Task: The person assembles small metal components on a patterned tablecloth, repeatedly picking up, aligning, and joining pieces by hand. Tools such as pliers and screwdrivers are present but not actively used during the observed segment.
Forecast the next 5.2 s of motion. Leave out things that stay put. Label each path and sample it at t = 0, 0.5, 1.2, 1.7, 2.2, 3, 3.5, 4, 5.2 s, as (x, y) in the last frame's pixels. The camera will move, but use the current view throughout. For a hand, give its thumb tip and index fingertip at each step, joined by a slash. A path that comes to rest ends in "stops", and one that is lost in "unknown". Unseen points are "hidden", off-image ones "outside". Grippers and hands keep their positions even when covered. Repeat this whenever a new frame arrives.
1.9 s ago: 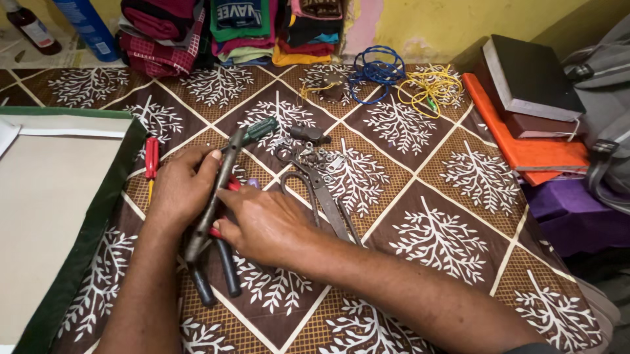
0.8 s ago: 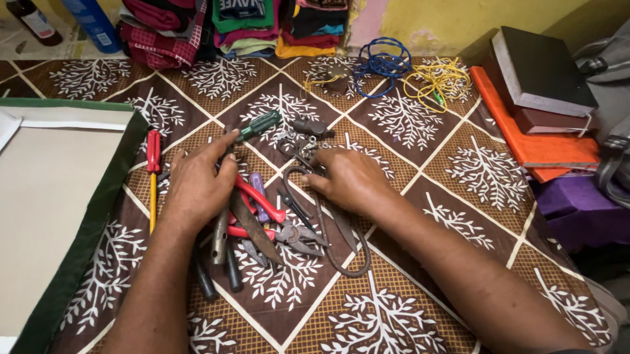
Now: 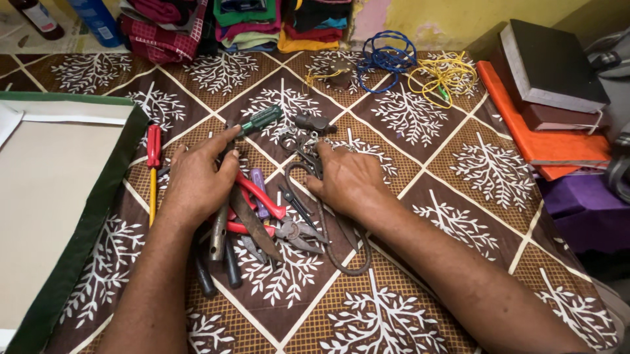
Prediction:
metal pipe: (222, 200) (222, 200) (227, 199) (229, 198) (228, 199) (232, 196) (227, 201) (214, 200) (214, 190)
large steel scissors: (345, 224) (343, 209) (257, 195) (252, 200) (250, 200) (253, 200) (254, 193) (254, 187) (260, 142)
bent metal rod loop: (326, 220) (326, 220) (326, 220) (326, 220) (329, 220) (291, 221) (291, 223) (303, 259) (323, 236)
black-handled pliers: (214, 258) (214, 258) (214, 258) (214, 258) (214, 258) (214, 258) (214, 258) (214, 257) (187, 200)
left hand: (236, 154)/(236, 126) (236, 154)/(236, 128) (232, 141)/(228, 125) (249, 164)/(230, 124) (250, 165)/(231, 124) (239, 145)/(237, 128) (254, 169)/(250, 158) (243, 163)/(248, 156) (301, 147)/(303, 137)
right hand: (308, 182)/(327, 148) (327, 171)/(323, 152) (248, 178)/(249, 152) (283, 156)/(283, 154) (319, 176)/(326, 167) (267, 169)/(268, 152) (265, 155)/(266, 157) (267, 207)/(262, 173) (338, 134)/(326, 124)

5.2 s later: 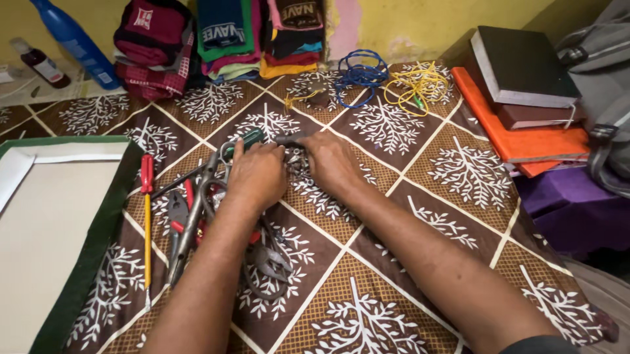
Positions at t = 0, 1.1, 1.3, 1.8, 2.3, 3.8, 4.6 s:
small dark hammer head: (289, 141) (289, 141) (289, 141) (302, 131) (301, 133) (294, 134) (294, 134)
left hand: (278, 164)/(280, 155) (290, 165)/(293, 141) (288, 165)/(296, 143) (289, 148)/(290, 147) (299, 149)/(288, 146) (275, 185)/(276, 156) (279, 187)/(280, 171)
right hand: (312, 149)/(301, 141) (335, 154)/(317, 136) (334, 157)/(310, 142) (335, 158)/(311, 142) (334, 157)/(311, 143) (322, 166)/(297, 157) (317, 159)/(295, 145)

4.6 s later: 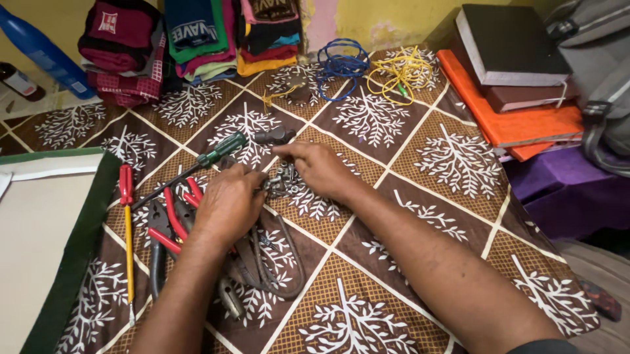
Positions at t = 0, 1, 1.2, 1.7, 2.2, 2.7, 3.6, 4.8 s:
small dark hammer head: (275, 136) (275, 136) (275, 136) (275, 136) (275, 136) (275, 136) hidden (312, 123)
small metal zipper slider: hidden (263, 178) (260, 177) (259, 177) (266, 178) (268, 175) (287, 149) (321, 127)
left hand: (261, 194)/(261, 177) (252, 184)/(249, 177) (251, 183)/(247, 176) (249, 183)/(247, 176) (259, 179)/(256, 172) (264, 179)/(263, 171) (285, 150)/(285, 146) (309, 135)/(318, 127)
right hand: (299, 161)/(276, 148) (274, 180)/(264, 170) (282, 174)/(270, 166) (283, 170)/(275, 162) (269, 179)/(262, 163) (266, 171)/(264, 153) (295, 139)/(289, 130) (341, 143)/(328, 110)

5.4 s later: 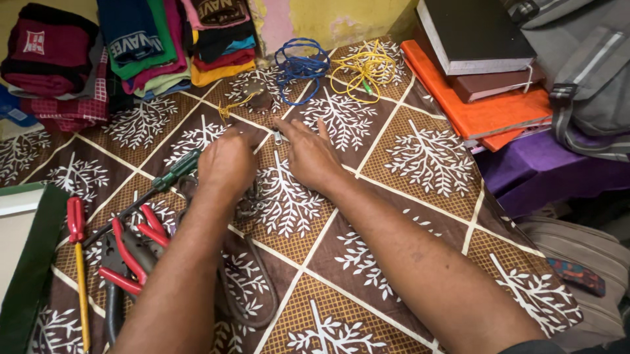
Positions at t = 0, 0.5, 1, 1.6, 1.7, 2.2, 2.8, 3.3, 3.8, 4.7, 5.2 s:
small dark hammer head: (236, 133) hidden hidden (167, 189) stops
left hand: (246, 153)/(252, 144) (193, 177)/(196, 178) (195, 185)/(193, 183) (206, 200)/(209, 196) (205, 200)/(208, 198) (203, 205)/(206, 199) (219, 210)/(215, 199) (214, 206)/(211, 202) (212, 198)/(208, 193) (216, 190)/(214, 181) (214, 190)/(215, 178)
right hand: (296, 149)/(277, 117) (256, 185)/(223, 174) (247, 175)/(226, 163) (224, 152)/(210, 147) (219, 154)/(207, 151) (223, 182)/(217, 177) (258, 184)/(242, 180) (248, 191)/(237, 179) (238, 194)/(239, 185) (235, 179)/(228, 168) (236, 177)/(228, 159)

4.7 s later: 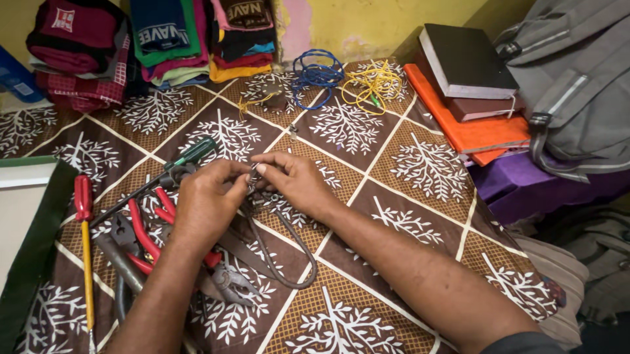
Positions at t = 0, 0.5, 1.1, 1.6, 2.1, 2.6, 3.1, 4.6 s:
zipper slider with silver pull tab: (253, 177) (253, 173) (252, 170) (300, 134) (309, 141) (307, 134) (306, 135) (292, 142)
left hand: (246, 177)/(243, 168) (244, 176)/(245, 166) (249, 181)/(250, 160) (263, 186)/(261, 164) (298, 175)/(294, 146) (304, 172)/(301, 145) (303, 173)/(302, 148) (243, 195)/(246, 174)
right hand: (260, 169)/(252, 159) (262, 168)/(255, 151) (262, 159)/(256, 147) (302, 127)/(299, 115) (309, 134)/(308, 124) (311, 131)/(307, 120) (310, 133)/(305, 121) (269, 167)/(258, 158)

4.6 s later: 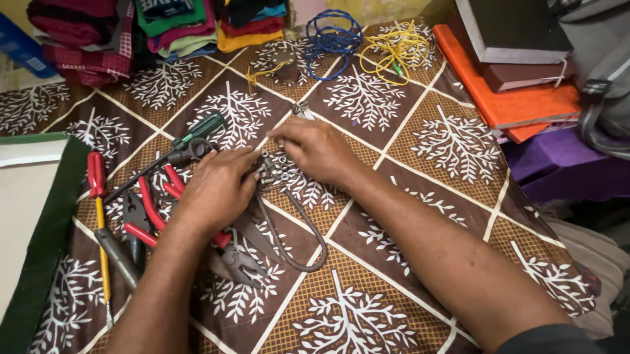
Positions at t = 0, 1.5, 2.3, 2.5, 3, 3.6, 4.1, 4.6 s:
thin metal needle: hidden hidden (257, 161) (255, 159) (248, 158) (245, 158) (242, 155) (241, 154)
left hand: (254, 173)/(257, 152) (240, 172)/(241, 159) (249, 171)/(250, 153) (246, 165)/(246, 159) (237, 158)/(236, 156) (234, 159)/(231, 155) (231, 153)/(228, 152) (229, 151)/(228, 151)
right hand: (281, 143)/(269, 134) (269, 195)/(272, 185) (264, 167)/(269, 166) (263, 161)/(269, 159) (270, 184)/(272, 170) (271, 181)/(268, 173) (262, 187)/(257, 178) (265, 183)/(264, 177)

